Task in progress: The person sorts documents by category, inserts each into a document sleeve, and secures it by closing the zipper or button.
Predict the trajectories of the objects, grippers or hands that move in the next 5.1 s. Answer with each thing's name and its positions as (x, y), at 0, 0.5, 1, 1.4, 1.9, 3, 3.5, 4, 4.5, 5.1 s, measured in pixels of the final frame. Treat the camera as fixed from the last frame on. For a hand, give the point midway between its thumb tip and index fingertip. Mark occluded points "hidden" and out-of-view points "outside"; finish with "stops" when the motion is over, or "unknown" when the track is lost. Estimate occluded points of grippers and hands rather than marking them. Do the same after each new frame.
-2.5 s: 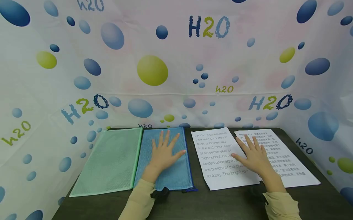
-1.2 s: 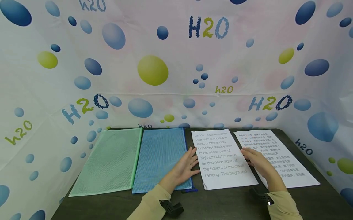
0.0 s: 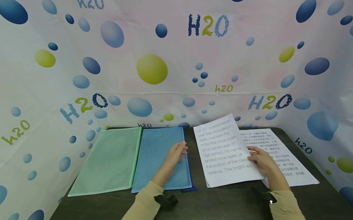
white paper with English text: (225, 152) (228, 150) (228, 149) (228, 150) (227, 150) (227, 154) (223, 151) (219, 149) (216, 149) (209, 149)
left hand: (186, 143) (188, 155) (186, 158) (185, 160) (186, 161) (186, 155) (190, 157) stops
right hand: (247, 153) (250, 152) (251, 151) (251, 151) (250, 151) (250, 153) (243, 151) (241, 151) (238, 151) (231, 151)

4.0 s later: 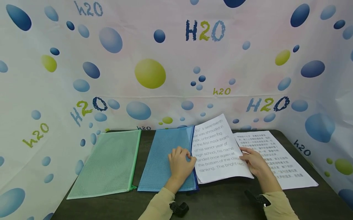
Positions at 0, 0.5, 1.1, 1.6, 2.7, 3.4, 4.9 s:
white paper with English text: (218, 151) (215, 151) (208, 152) (202, 151) (196, 149) (192, 146) (169, 156)
right hand: (239, 153) (236, 153) (230, 153) (222, 154) (210, 157) (205, 155) (194, 155)

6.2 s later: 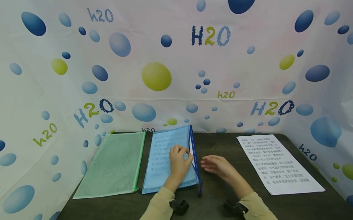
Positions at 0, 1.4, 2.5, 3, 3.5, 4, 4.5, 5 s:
left hand: (189, 155) (188, 155) (191, 155) (184, 166) (190, 186) (193, 182) stops
right hand: (204, 159) (200, 175) (200, 179) (200, 179) (199, 179) (199, 180) (200, 177) (199, 172)

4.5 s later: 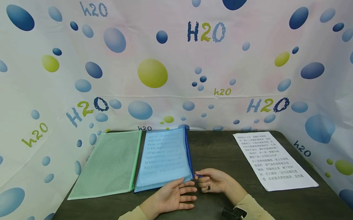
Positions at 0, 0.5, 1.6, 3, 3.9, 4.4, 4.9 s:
right hand: (197, 176) (196, 170) (197, 158) (194, 143) (193, 136) (192, 131) (192, 129)

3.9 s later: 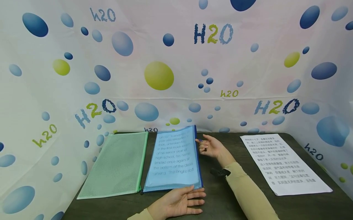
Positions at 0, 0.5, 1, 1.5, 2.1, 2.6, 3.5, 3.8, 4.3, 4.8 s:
left hand: (199, 189) (199, 189) (199, 189) (199, 189) (199, 190) (199, 191) (197, 189) (199, 192) (194, 184) (173, 166)
right hand: (199, 137) (198, 133) (198, 131) (197, 129) (198, 126) (199, 124) (198, 131) (201, 132) (211, 134) (235, 136)

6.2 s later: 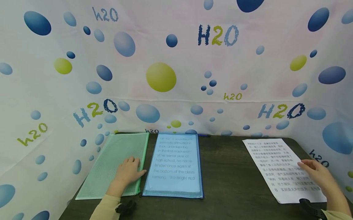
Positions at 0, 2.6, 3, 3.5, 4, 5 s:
white paper with Chinese text: (282, 167) hidden (273, 159) (258, 152) (239, 151) (200, 155)
left hand: (140, 169) (139, 165) (138, 163) (139, 161) stops

